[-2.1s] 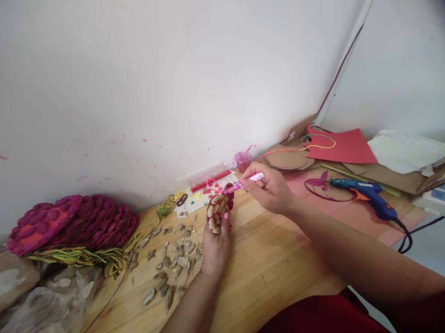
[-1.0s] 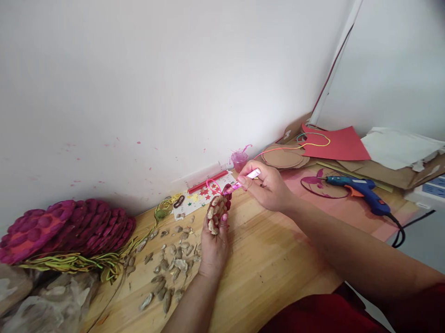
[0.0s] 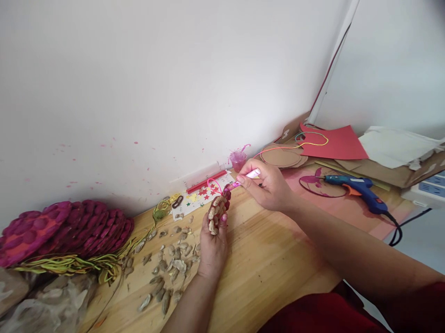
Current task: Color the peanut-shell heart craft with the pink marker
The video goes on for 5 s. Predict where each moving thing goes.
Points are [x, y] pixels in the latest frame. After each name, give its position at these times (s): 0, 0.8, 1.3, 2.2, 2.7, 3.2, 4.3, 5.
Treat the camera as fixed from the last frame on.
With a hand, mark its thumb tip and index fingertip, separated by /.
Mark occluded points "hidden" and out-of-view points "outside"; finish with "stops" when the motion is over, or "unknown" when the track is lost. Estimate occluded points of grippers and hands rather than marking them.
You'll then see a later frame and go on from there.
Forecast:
left hand: [225, 211]/[220, 202] [226, 212]/[223, 203] [226, 212]/[222, 202] [223, 211]/[226, 216] [222, 210]/[225, 218] [219, 210]/[221, 213] stops

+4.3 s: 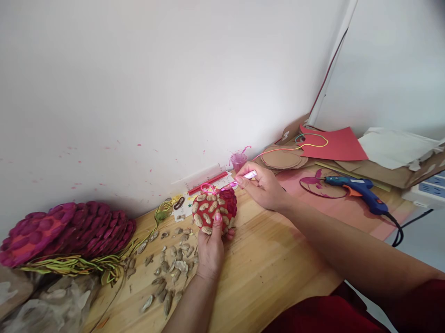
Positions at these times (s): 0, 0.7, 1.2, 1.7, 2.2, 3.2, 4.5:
pink and white marker: [238, 181] [237, 182] [239, 182] [237, 181] [236, 183] [239, 181] [249, 162]
right hand: [236, 179]/[239, 181] [236, 181]/[237, 182] [233, 180]/[238, 181] [234, 180]/[237, 182] [234, 181]/[237, 182] [236, 182]/[237, 183] [248, 159]/[250, 159]

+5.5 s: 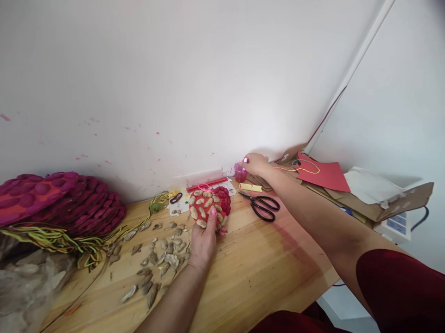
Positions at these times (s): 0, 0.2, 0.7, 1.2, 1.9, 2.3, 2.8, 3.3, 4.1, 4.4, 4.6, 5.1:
pink and white marker: [244, 165] [243, 165] [245, 171] [238, 192] [238, 192] [237, 196] [237, 196] [239, 193] [240, 192] [239, 194] stops
left hand: [216, 207]/[218, 214] [215, 207]/[217, 212] [216, 206]/[217, 211] [220, 208]/[220, 213] [221, 210]/[223, 217] [222, 210]/[224, 217] [221, 210]/[224, 220] [221, 210]/[223, 218] [222, 211]/[224, 220] [223, 212]/[224, 219] [223, 211]/[224, 217] [219, 210]/[219, 212]
right hand: [239, 164]/[243, 166] [239, 164]/[242, 166] [246, 159]/[249, 171] [239, 191]/[238, 191] [239, 194]/[238, 192] [237, 196]/[236, 197] [238, 197]/[237, 197] [240, 195]/[239, 195] [241, 194]/[240, 194] [239, 195]/[238, 196] stops

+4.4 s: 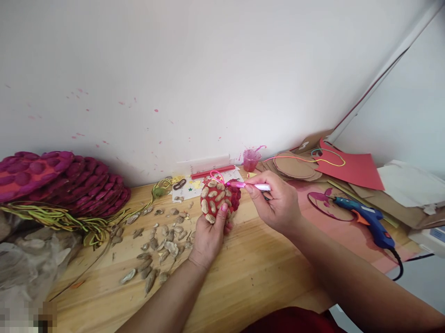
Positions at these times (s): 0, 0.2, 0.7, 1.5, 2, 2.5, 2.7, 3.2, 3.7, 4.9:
left hand: [228, 203]/[229, 211] [228, 203]/[229, 208] [224, 201]/[224, 202] [222, 201]/[221, 203] [221, 201]/[222, 206] stops

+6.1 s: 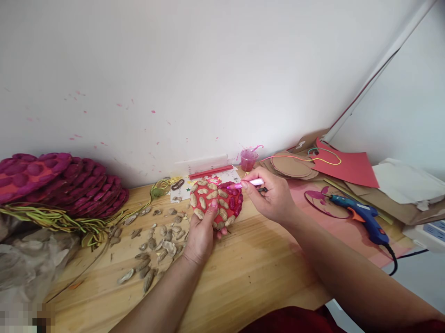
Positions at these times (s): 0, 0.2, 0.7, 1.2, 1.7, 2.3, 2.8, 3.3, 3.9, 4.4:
red peanut-shell heart craft: [216, 203] [216, 202] [220, 202] [221, 202] [221, 203] [222, 206] stops
pink and white marker: [243, 184] [243, 183] [243, 184] [242, 185] [245, 183] [239, 189] [240, 190] stops
left hand: [219, 200]/[218, 207] [219, 200]/[219, 208] [224, 202]/[225, 212] [222, 202]/[224, 214] [223, 201]/[225, 212] [228, 203]/[228, 213] [230, 204]/[229, 215] [228, 204]/[227, 219] [231, 203]/[228, 220] [232, 205]/[228, 223]
right hand: [244, 183]/[246, 185] [246, 182]/[247, 184] [245, 185]/[244, 186] [245, 185]/[244, 186] [247, 182]/[246, 183] [241, 190]/[240, 192] [241, 190]/[240, 192] [239, 193]/[239, 195] [238, 195]/[238, 196] [242, 191]/[242, 193]

